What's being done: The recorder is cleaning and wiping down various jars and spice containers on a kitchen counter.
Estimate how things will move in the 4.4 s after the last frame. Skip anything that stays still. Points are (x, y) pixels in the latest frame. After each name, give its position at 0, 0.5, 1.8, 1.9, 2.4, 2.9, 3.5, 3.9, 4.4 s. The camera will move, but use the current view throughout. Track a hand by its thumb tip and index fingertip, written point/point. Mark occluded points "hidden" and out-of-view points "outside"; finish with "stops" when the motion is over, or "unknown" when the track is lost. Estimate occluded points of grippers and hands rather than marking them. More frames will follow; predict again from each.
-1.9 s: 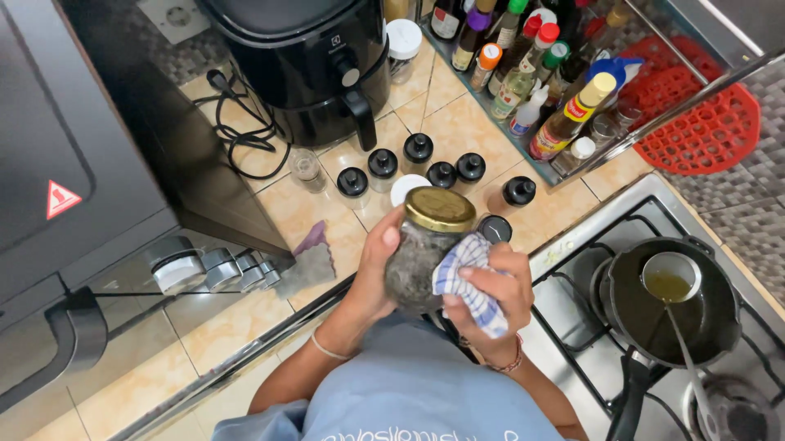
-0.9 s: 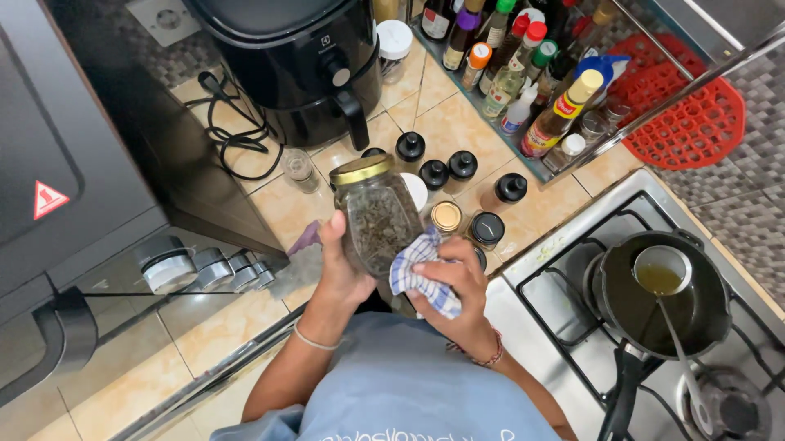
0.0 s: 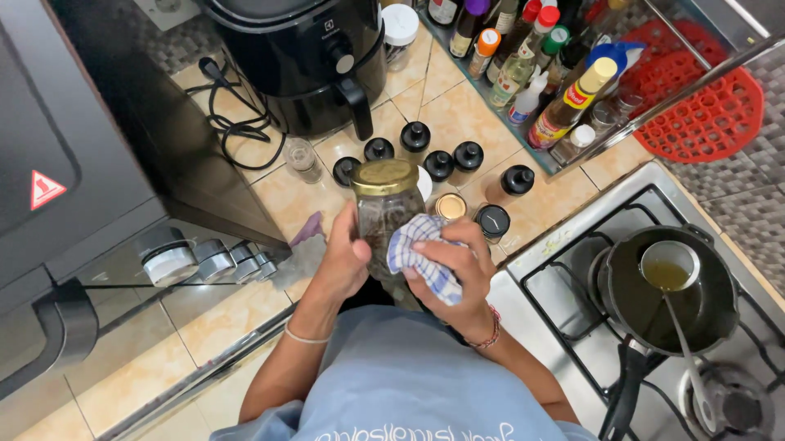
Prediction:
glass jar of dried herbs with gold lid: (389, 214) (400, 262) (404, 243) (404, 241) (402, 239) (396, 240) (394, 243) (394, 243) (408, 247)
blue and white checked cloth: (423, 256) (459, 251) (445, 287) (449, 285) (463, 264) (465, 245) (441, 237) (440, 228) (495, 250)
jar with flat black lid: (476, 250) (476, 250) (476, 250) (473, 244) (481, 224) (486, 205) stops
jar with white-marked flat black lid: (491, 222) (491, 222) (491, 222) (491, 222) (499, 196) (508, 180) stops
black-capped shaker of brown spice: (512, 183) (512, 183) (512, 183) (512, 183) (516, 170) (524, 154) stops
small jar with copper lid: (449, 208) (449, 208) (449, 208) (449, 208) (449, 208) (449, 208) (445, 194) (450, 181) (461, 180)
left hand: (352, 232)/(383, 193) (393, 309)/(414, 232) (412, 274)/(403, 218) (412, 273)/(403, 217) (412, 270)/(398, 216) (407, 271)/(389, 218) (405, 271)/(386, 219) (405, 271)/(386, 220) (424, 269)/(403, 221)
right hand: (402, 266)/(421, 248) (442, 258)/(452, 239) (436, 291)/(442, 259) (439, 288)/(444, 256) (452, 264)/(456, 243) (455, 245)/(462, 230) (426, 237)/(436, 214) (423, 223)/(438, 197) (476, 241)/(483, 221)

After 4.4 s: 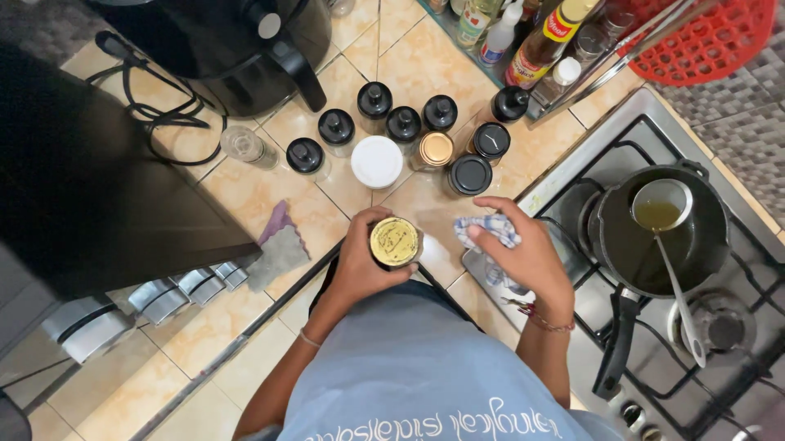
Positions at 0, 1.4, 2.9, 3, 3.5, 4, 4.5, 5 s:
glass jar of dried herbs with gold lid: (392, 244) (462, 211) stops
blue and white checked cloth: (491, 240) (509, 256) (522, 199) (521, 202) (591, 191) (467, 293) (490, 262) (438, 319)
clear plastic tub of sachets with white lid: hidden hidden outside outside outside (408, 243) (415, 271) (370, 240)
left hand: (413, 265)/(384, 213) (388, 196)/(377, 186) outside outside outside (366, 226)/(415, 172) (361, 257)/(417, 200) (368, 279)/(361, 175)
right hand: (468, 234)/(474, 207) (493, 257)/(492, 229) (509, 199)/(511, 171) (510, 201)/(510, 174) (562, 193)/(582, 176) (438, 289)/(458, 273) (449, 278)/(476, 256) (426, 310)/(440, 292)

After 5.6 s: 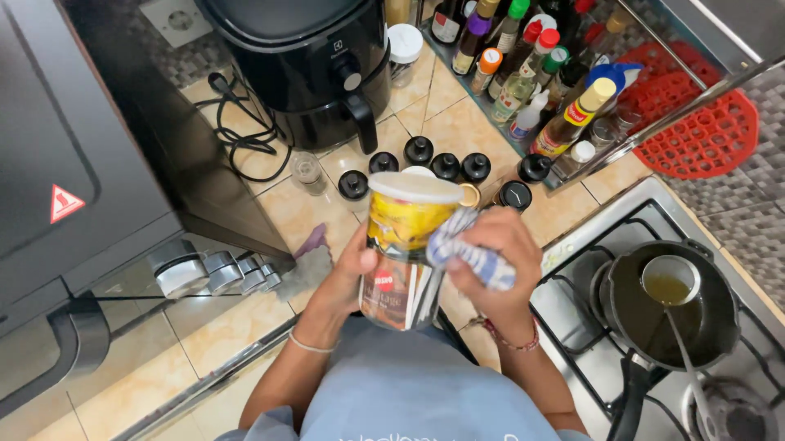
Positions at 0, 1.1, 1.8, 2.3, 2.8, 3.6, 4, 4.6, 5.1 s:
blue and white checked cloth: (470, 250) (433, 295) (437, 236) (429, 273) (458, 234) (392, 278) (465, 244) (530, 243) (537, 244)
clear plastic tub of sachets with white lid: (406, 250) (390, 252) (388, 221) (402, 232) (423, 266) (355, 224) (386, 276) (368, 216) (368, 187)
black-capped spice shaker: (353, 187) (353, 187) (353, 187) (353, 187) (353, 187) (353, 187) (353, 187) (353, 187) (348, 155)
left hand: (369, 251)/(401, 210) (356, 253)/(399, 212) (355, 226)/(381, 191) (407, 268)/(376, 189) (417, 298)/(410, 216) (339, 252)/(375, 202) (366, 306)/(393, 236) (393, 235)/(353, 201) (392, 205)/(349, 173)
right hand: (439, 264)/(455, 247) (426, 300)/(436, 279) (412, 248)/(425, 230) (424, 267)/(437, 248) (439, 243)/(457, 225) (381, 290)/(393, 267) (449, 252)/(467, 230) (535, 242)/(555, 231) (546, 248)/(567, 236)

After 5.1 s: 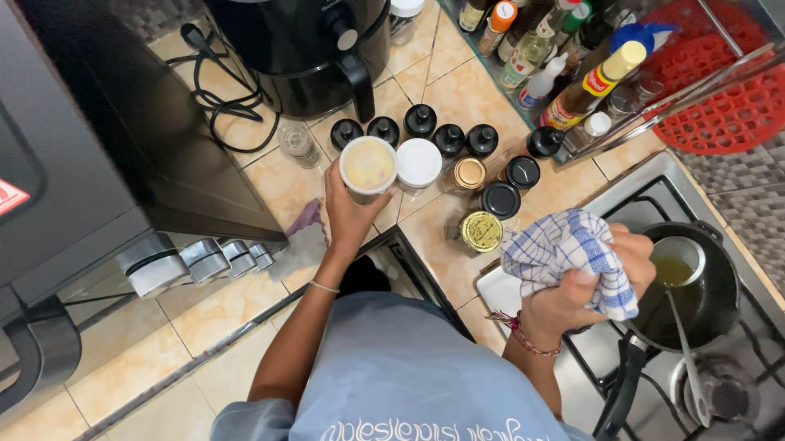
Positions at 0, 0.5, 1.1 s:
blue and white checked cloth: (568, 258) (567, 253) (598, 192)
clear plastic tub of sachets with white lid: (368, 172) (368, 150) (382, 145)
black-capped spice shaker: (346, 135) (344, 117) (370, 108)
black-capped spice shaker: (383, 131) (389, 114) hidden
left hand: (393, 190)/(347, 154) (394, 172)/(343, 137) (460, 133)/(442, 113)
right hand: (583, 270)/(600, 249) (582, 261)/(594, 244) (662, 174)/(642, 145)

